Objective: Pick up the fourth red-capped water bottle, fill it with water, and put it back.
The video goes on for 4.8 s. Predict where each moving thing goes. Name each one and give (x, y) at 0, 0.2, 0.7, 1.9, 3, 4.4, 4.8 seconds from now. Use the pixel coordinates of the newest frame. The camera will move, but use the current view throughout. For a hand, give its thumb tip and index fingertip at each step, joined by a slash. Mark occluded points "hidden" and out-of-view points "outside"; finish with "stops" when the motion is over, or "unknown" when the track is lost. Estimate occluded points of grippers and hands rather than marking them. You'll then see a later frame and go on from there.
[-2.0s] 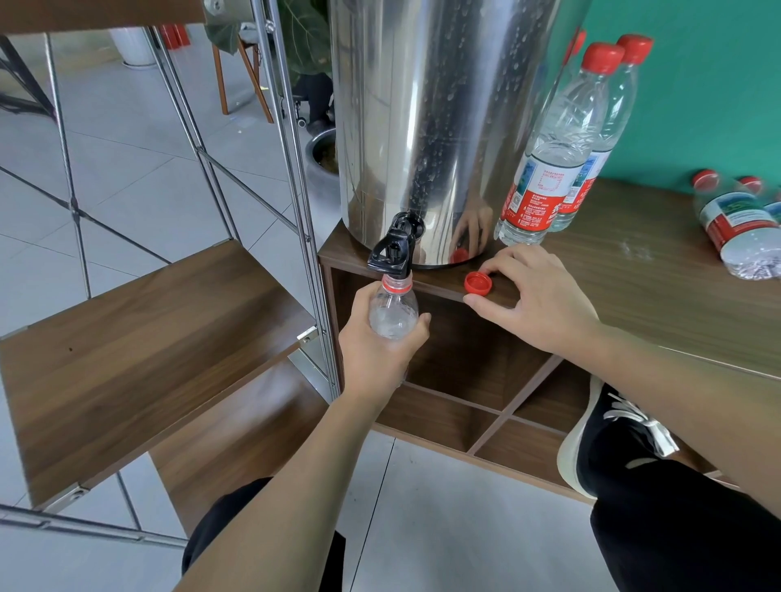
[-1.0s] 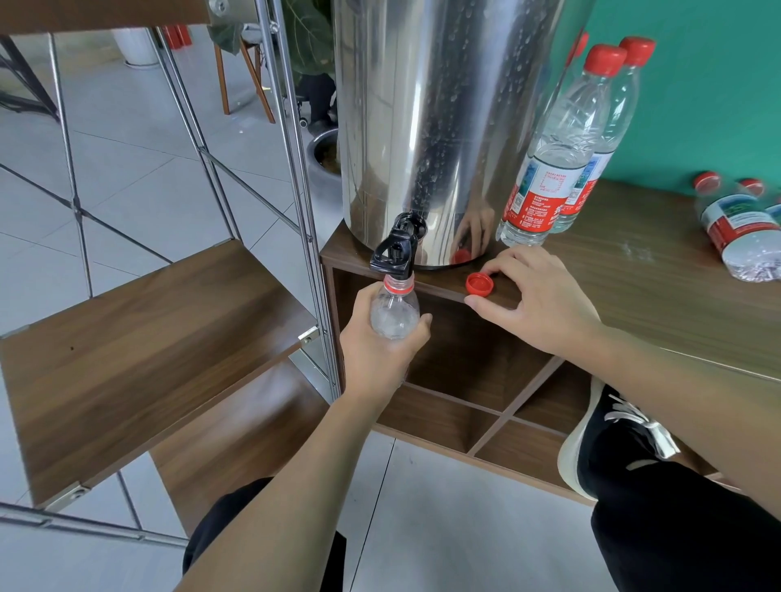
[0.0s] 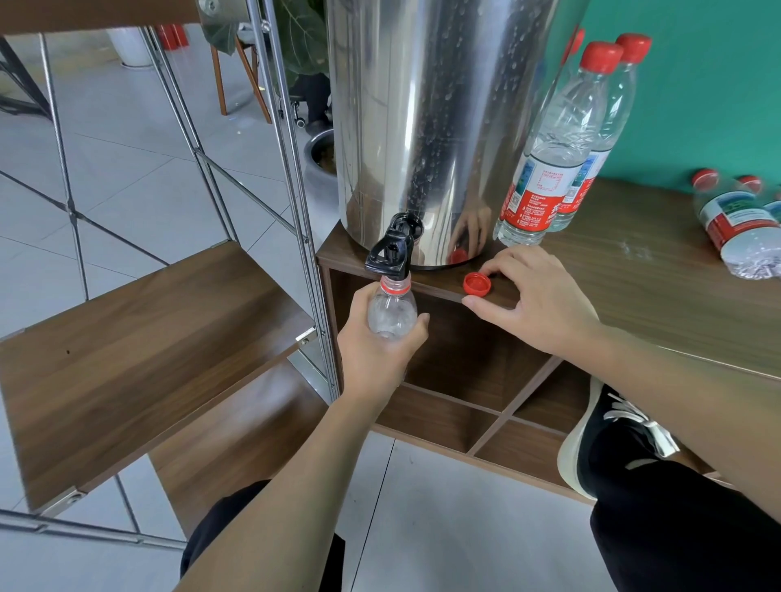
right hand: (470, 297)/(481, 275) (469, 298)/(480, 275) (470, 296)/(481, 275) (469, 297)/(480, 274) (469, 294)/(484, 263) (391, 276)/(392, 245) (392, 266)/(395, 235)

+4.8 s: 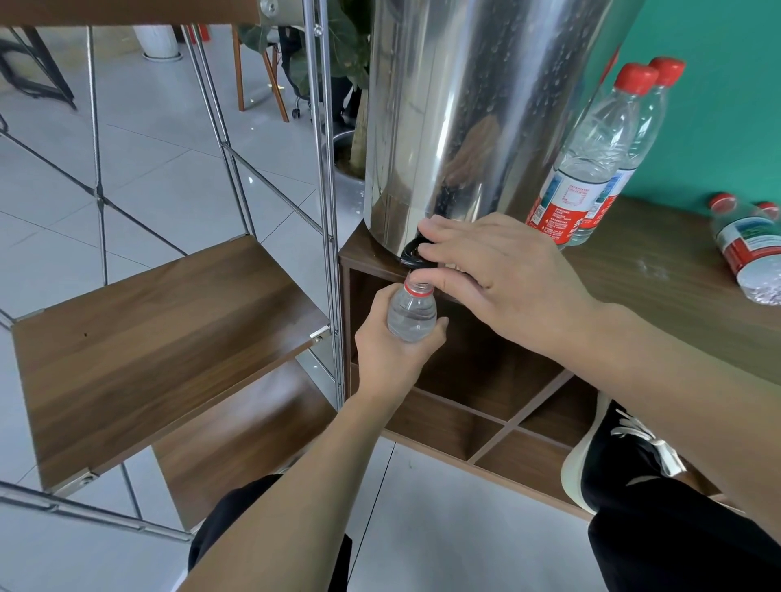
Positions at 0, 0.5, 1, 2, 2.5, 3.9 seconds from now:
clear water bottle with red label: (412, 316) (409, 317) (410, 321) (428, 360) (438, 379) (452, 368)
red bottle cap: (495, 293) (495, 293) (495, 293) (451, 318) (465, 335) (472, 332)
black dispenser tap lever: (416, 251) (425, 210) (434, 211) stops
left hand: (448, 320)/(413, 284) (443, 320)/(408, 287) (446, 326)/(410, 291) (467, 368)/(439, 319) (482, 384)/(450, 335) (488, 373)/(455, 334)
right hand: (423, 269)/(424, 239) (442, 197)/(439, 208) (472, 291)/(497, 272) (448, 338)/(429, 303) (461, 353)/(437, 328) (498, 322)/(491, 322)

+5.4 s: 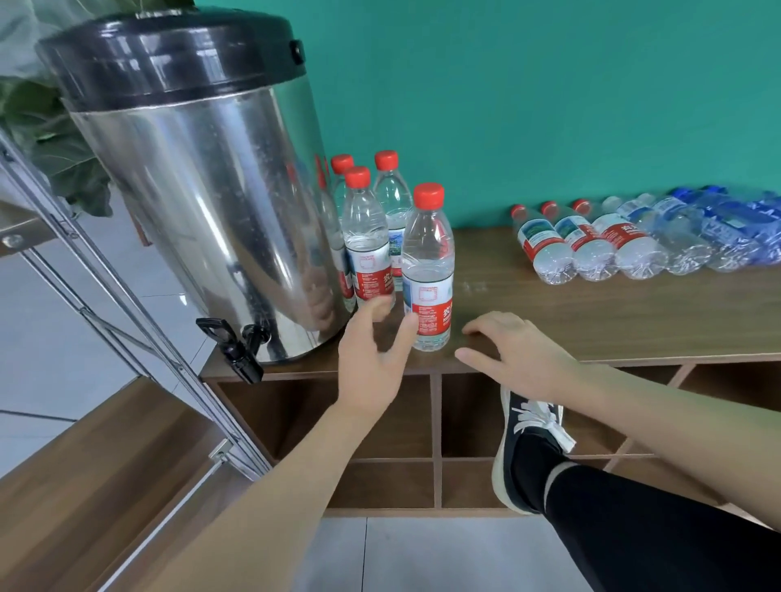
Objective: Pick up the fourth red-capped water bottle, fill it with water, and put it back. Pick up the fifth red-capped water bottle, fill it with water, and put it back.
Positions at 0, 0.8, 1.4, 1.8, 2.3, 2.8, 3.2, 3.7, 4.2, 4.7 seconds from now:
clear water bottle with red label: (428, 273) (410, 250) (405, 242) stops
red bottle cap: (428, 195) (409, 180) (403, 174) stops
clear water bottle with red label: (541, 244) (541, 244) (541, 244) (541, 244) (541, 244) (539, 240) (514, 261) (449, 339) (339, 403) (298, 437)
red bottle cap: (517, 211) (517, 211) (517, 211) (517, 211) (517, 211) (525, 209) (522, 226) (484, 263) (370, 323) (309, 380)
left hand: (413, 314)/(392, 299) (385, 355)/(370, 357) (384, 354)/(372, 354) (398, 353)/(388, 342) (525, 283)/(515, 253) (566, 269)/(545, 245) (531, 291)/(504, 266) (458, 396)/(422, 348) (359, 438)/(318, 393) (320, 445)/(291, 408)
right hand: (460, 350)/(464, 331) (404, 315)/(420, 295) (405, 301)/(420, 278) (440, 328)/(448, 311) (570, 322)/(577, 315) (590, 316)/(596, 310) (578, 318)/(590, 314) (463, 309)/(478, 305) (322, 343)/(340, 344) (276, 392)/(328, 394)

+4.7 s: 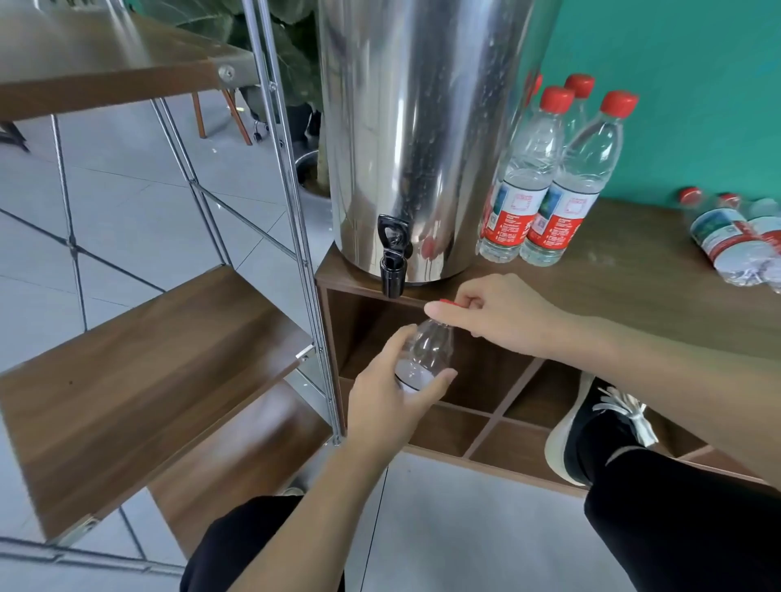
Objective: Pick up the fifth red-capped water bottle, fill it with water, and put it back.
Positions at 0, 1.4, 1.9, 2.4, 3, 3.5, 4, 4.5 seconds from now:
clear water bottle with red label: (423, 355) (391, 366) (391, 365) (384, 346) (386, 340) (387, 335) stops
red bottle cap: (448, 304) (455, 292) (463, 293) stops
black dispenser tap lever: (393, 233) (393, 233) (393, 233) (393, 233) (389, 232) (385, 273) stops
left hand: (453, 369)/(420, 326) (420, 363)/(399, 327) (416, 357)/(383, 328) (413, 344)/(373, 314) (414, 338)/(376, 301) stops
right hand: (427, 306)/(464, 323) (455, 309)/(441, 286) (456, 310)/(463, 283) (416, 259)/(424, 223) (393, 228)/(398, 227) (410, 283)/(411, 255) (461, 298)/(471, 274) (451, 293)/(460, 280)

